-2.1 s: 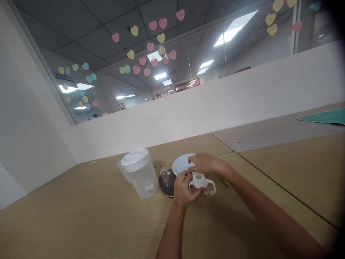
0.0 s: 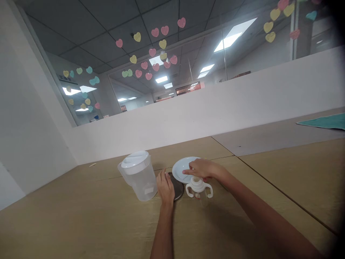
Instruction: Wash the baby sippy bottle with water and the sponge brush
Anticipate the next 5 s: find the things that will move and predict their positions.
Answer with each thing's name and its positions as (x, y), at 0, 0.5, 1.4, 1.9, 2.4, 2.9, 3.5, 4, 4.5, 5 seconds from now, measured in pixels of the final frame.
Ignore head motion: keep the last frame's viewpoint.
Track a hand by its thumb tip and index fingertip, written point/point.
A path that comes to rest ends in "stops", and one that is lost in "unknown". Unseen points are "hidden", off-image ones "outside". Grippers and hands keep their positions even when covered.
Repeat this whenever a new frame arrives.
clear dome cap: hidden hidden (195, 174) (194, 178) (194, 176) (194, 175) (197, 171) (195, 162) hidden hidden
left hand: (167, 175)/(166, 168) (168, 184)/(167, 178) (204, 190)/(187, 167) (207, 191)/(191, 169) (207, 191)/(195, 176) (207, 188)/(195, 182) (207, 189)/(197, 180) (205, 188)/(194, 178) stops
right hand: (181, 173)/(195, 177) (188, 167)/(194, 168) (200, 185)/(190, 173) (200, 187)/(191, 175) (201, 188)/(191, 174) (194, 182)/(189, 174) (196, 179)/(192, 173) (194, 168)/(191, 159) (197, 174)/(197, 169) (193, 185)/(195, 179)

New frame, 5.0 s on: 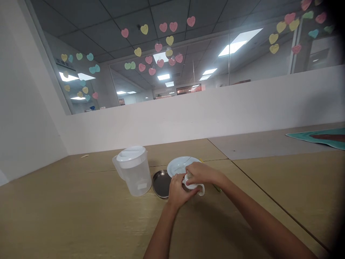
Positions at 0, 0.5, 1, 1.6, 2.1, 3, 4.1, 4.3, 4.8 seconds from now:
white screw collar ring: (188, 179) (192, 177) (192, 175) (194, 147) (185, 163) (192, 160) (176, 171) (175, 170) (177, 174)
translucent silicone nipple: (190, 173) (191, 171) (192, 169) (196, 144) (187, 160) (194, 157) (178, 166) (180, 164) hidden
left hand: (199, 188)/(190, 177) (199, 188)/(192, 177) (199, 189)/(189, 169) (193, 182)/(183, 167) (181, 175)/(182, 173) (179, 175)/(182, 172) (179, 175)/(174, 165) (177, 174)/(173, 165) (180, 176)/(175, 171)
right hand: (188, 183)/(190, 178) (193, 183)/(185, 171) (195, 169)/(186, 171) (197, 142)/(196, 142) (188, 158)/(187, 157) (195, 154)/(195, 152) (177, 166)/(176, 165) (179, 160)/(179, 162) (192, 169)/(191, 167)

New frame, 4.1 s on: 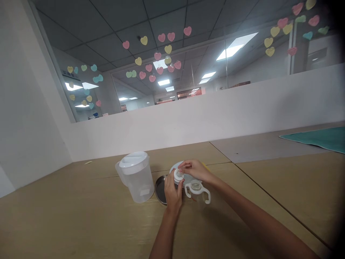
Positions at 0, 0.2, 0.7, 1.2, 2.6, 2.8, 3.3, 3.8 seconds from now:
white screw collar ring: (178, 176) (177, 175) (180, 179) (184, 180) stops
clear plastic pitcher with white lid: (137, 177) (137, 177) (137, 177) (137, 177) (137, 177) (137, 177) (143, 175) (153, 165)
left hand: (181, 180)/(176, 170) (180, 179)/(175, 170) (182, 181)/(178, 175) (175, 178)/(173, 173) (141, 179)/(123, 187) (123, 181)/(114, 181) (132, 156)/(131, 161) (148, 148)/(145, 152)
right hand: (179, 171)/(178, 169) (180, 164)/(181, 166) (195, 173)/(194, 172) (196, 165)/(195, 168) (203, 188)/(199, 185) (202, 188)/(198, 185) (201, 187)/(196, 185) (200, 187)/(195, 185)

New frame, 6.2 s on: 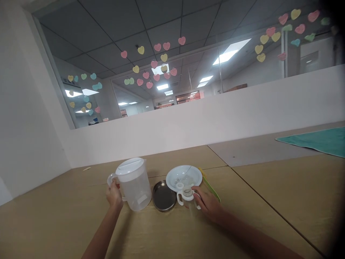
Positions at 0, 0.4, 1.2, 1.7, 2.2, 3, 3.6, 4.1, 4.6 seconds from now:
translucent silicone nipple: hidden hidden hidden hidden hidden (176, 182) (173, 179) (168, 172) (157, 171)
yellow sponge brush with green handle: (208, 183) (204, 178) (206, 179) (209, 179) (209, 180) (206, 180) (189, 178) (195, 170) (192, 177)
right hand: (195, 194)/(191, 191) (203, 183)/(201, 182) (209, 189)/(207, 186) (209, 189)/(207, 188) (208, 189)/(207, 189) (212, 187)/(209, 184) (202, 185)/(198, 180) (205, 180)/(201, 177) (205, 184)/(200, 181)

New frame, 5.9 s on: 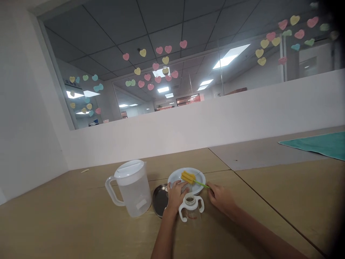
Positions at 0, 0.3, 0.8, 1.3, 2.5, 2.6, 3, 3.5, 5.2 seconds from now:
clear dome cap: hidden (179, 184) (173, 181) (177, 183) (164, 191) (165, 191) (160, 194) stops
thin straw with white weighted end: hidden hidden hidden hidden hidden hidden hidden (168, 201) (158, 187)
yellow sponge brush with green handle: (198, 183) (198, 178) (194, 177) (191, 184) (194, 180) (194, 180) (196, 178) (196, 179) (192, 181)
left hand: (187, 188)/(190, 184) (185, 186)/(183, 178) (178, 182)/(166, 173) (177, 189)/(180, 176) (160, 197)/(164, 188) (161, 196)/(163, 185) (183, 188)/(188, 188) (191, 191)/(193, 195) (159, 190)/(160, 186)
right hand: (211, 189)/(206, 187) (211, 186)/(206, 183) (209, 187)/(204, 183) (214, 189)/(201, 185) (215, 187)/(204, 182) (215, 187)/(204, 182) (214, 185)/(204, 180) (214, 185)/(205, 180) (211, 191)/(202, 184)

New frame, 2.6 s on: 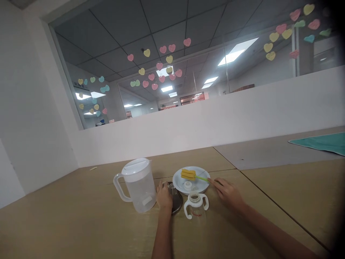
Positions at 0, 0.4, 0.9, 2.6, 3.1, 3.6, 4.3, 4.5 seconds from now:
thin straw with white weighted end: hidden hidden (173, 197) (163, 184) hidden hidden hidden hidden
yellow sponge brush with green handle: (199, 178) (200, 176) (201, 176) (196, 179) (201, 181) (206, 181) (199, 186) (198, 185)
left hand: (166, 192)/(168, 182) (187, 185)/(192, 185) (195, 188)/(198, 192) (164, 187)/(165, 183) (168, 184)/(169, 183) (177, 183)/(180, 181) (186, 186)/(184, 186) (183, 186)/(183, 186)

